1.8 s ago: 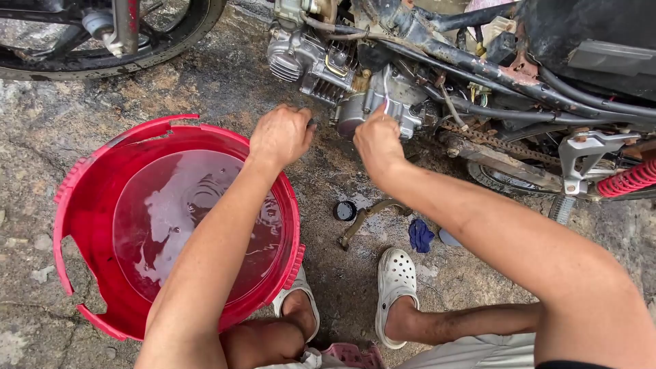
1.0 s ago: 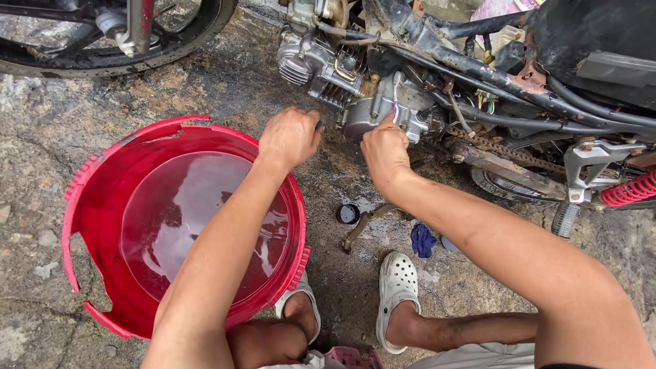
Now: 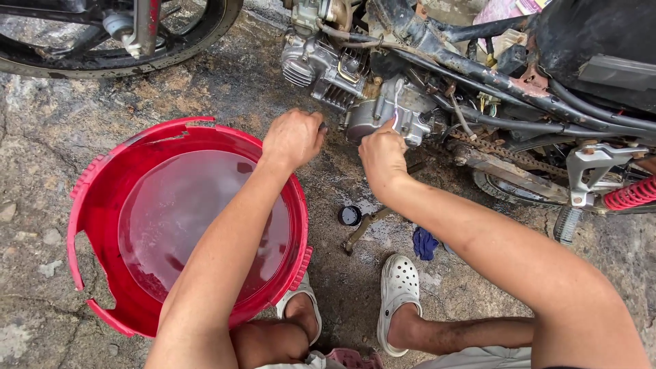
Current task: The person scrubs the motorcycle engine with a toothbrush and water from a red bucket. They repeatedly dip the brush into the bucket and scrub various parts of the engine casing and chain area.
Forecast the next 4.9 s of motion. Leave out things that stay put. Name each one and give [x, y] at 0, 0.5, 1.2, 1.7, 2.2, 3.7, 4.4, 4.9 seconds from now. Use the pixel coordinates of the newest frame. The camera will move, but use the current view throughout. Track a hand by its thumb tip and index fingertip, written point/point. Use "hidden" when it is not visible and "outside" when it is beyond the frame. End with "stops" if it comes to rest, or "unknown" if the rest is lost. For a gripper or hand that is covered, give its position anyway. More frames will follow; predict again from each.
purple and white toothbrush: [397, 113] [395, 119] [401, 98] [405, 97] [402, 95] [412, 94] [406, 114] [405, 108]
right hand: [396, 147]/[390, 127] [398, 152]/[398, 142] [393, 129]/[398, 110] [403, 133]/[405, 114] [401, 132]/[403, 114] [414, 125]/[415, 102] [396, 148]/[403, 124] [401, 143]/[407, 119]

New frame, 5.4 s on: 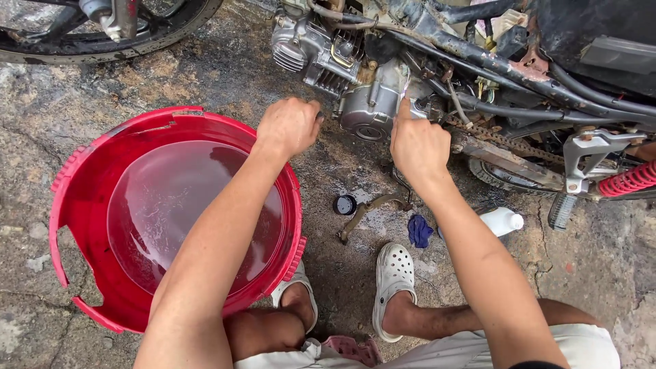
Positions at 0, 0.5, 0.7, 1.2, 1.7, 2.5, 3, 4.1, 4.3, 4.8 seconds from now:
purple and white toothbrush: [405, 93] [397, 76] [407, 89] [404, 87] [407, 75] [395, 87] [387, 106] [392, 100] [407, 106] [411, 111]
right hand: [397, 125]/[407, 103] [394, 105]/[395, 86] [411, 122]/[411, 100] [411, 129]/[407, 103] [414, 115]/[411, 85] [395, 123]/[397, 103] [387, 153]/[383, 130] [394, 138]/[390, 115] [409, 145]/[409, 120] [411, 148]/[415, 126]

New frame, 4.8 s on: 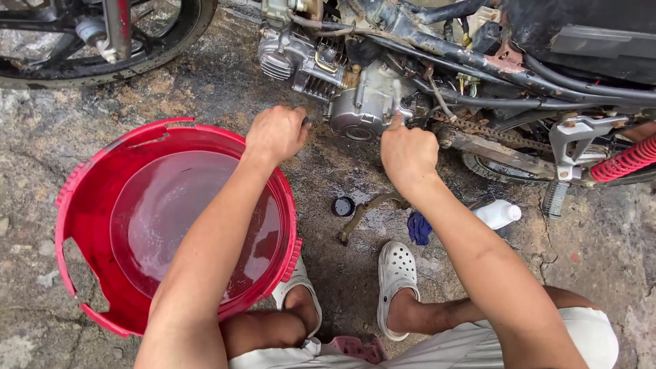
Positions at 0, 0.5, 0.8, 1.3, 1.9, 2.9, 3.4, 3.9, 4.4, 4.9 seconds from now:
purple and white toothbrush: [397, 109] [392, 104] [389, 99] [395, 96] [392, 98] [403, 120] [413, 116] [442, 130] [458, 157] [454, 168]
small black cup: [305, 122] [304, 122] [305, 121] [306, 122] [300, 122] [230, 180] [294, 133] [366, 81] [255, 137] [230, 169]
left hand: [304, 131]/[299, 129] [304, 131]/[302, 128] [306, 131]/[300, 128] [307, 132]/[301, 129] [305, 130]/[299, 124] [243, 172]/[235, 175] [178, 239]/[171, 233] [375, 61]/[358, 67] [279, 146]/[271, 150] [251, 161]/[249, 172]
right hand: [398, 144]/[402, 123] [396, 140]/[397, 122] [407, 139]/[397, 114] [416, 131]/[404, 111] [401, 139]/[396, 112] [391, 151]/[397, 137] [418, 141]/[415, 131] [454, 149]/[448, 137] [478, 166]/[469, 158] [475, 176]/[464, 164]

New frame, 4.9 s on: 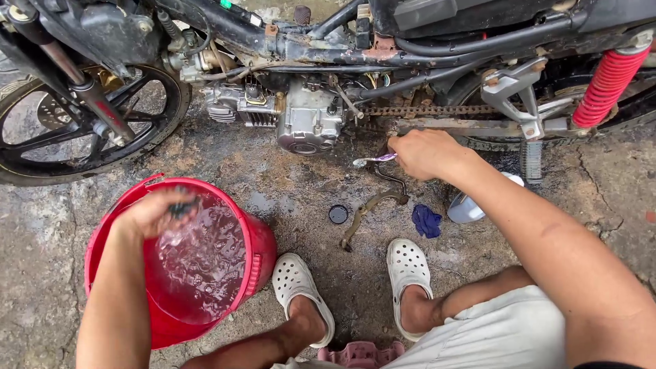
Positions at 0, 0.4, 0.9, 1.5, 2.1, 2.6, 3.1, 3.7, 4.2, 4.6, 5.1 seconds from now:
purple and white toothbrush: [382, 158] [367, 161] [380, 159] [374, 170] [382, 172] [378, 175] [381, 177] [282, 199] [257, 193] [240, 190] [352, 216]
small black cup: [182, 206] [264, 79] [187, 238] [247, 92] hidden hidden hidden [205, 165] hidden hidden hidden
left hand: [199, 195]/[202, 204] [263, 67]/[273, 72] [203, 241]/[194, 245] [244, 83]/[255, 80] [310, 142]/[303, 133] [305, 155]/[301, 145] [303, 157]/[291, 144] [211, 168]/[205, 165] [188, 203]/[175, 180] [212, 239]/[215, 239] [230, 217]/[232, 221]
right hand: [399, 161]/[396, 151] [384, 161]/[383, 153] [398, 165]/[398, 157] [389, 176]/[389, 170] [395, 171]/[396, 169] [390, 172]/[390, 170] [395, 174]/[396, 175] [302, 192]/[307, 204] [235, 259]/[236, 260] [266, 191]/[263, 193] [359, 227]/[359, 220]

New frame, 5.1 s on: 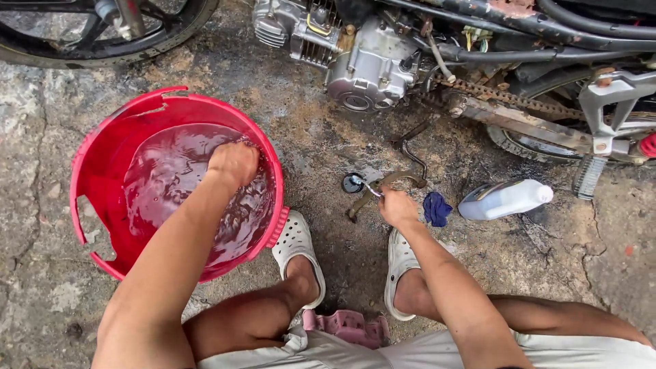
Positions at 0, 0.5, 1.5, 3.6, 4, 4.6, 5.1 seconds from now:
purple and white toothbrush: [373, 191] [368, 189] [418, 89] [413, 103] [390, 96] [385, 109] [386, 108]
small black cup: hidden [245, 150] [283, 116] hidden hidden [295, 106] [294, 105]
left hand: [249, 162]/[247, 167] [250, 156]/[240, 149] [294, 122]/[289, 119] unknown
right hand: [379, 204]/[378, 196] [374, 203]/[373, 202] [413, 118]/[416, 98] [419, 117]/[405, 118] [393, 105]/[373, 116] [385, 123]/[371, 132] [388, 120]/[377, 132]

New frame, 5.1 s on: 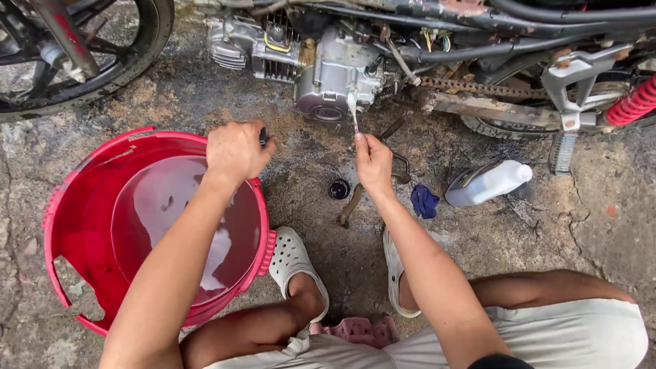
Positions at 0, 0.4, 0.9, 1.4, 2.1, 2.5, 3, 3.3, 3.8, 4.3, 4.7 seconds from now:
purple and white toothbrush: [356, 125] [361, 120] [375, 122] [355, 111] [366, 95] [355, 110] [360, 105] [366, 122] [353, 107] [367, 117] [383, 92]
right hand: [360, 136]/[352, 150] [366, 132]/[362, 147] [376, 142]/[381, 120] [358, 150]/[358, 125] [361, 127]/[365, 102] [367, 146]/[357, 121] [374, 135]/[363, 110] [368, 150]/[367, 131] [352, 124]/[357, 108] [371, 136]/[369, 129] [383, 123]/[381, 98]

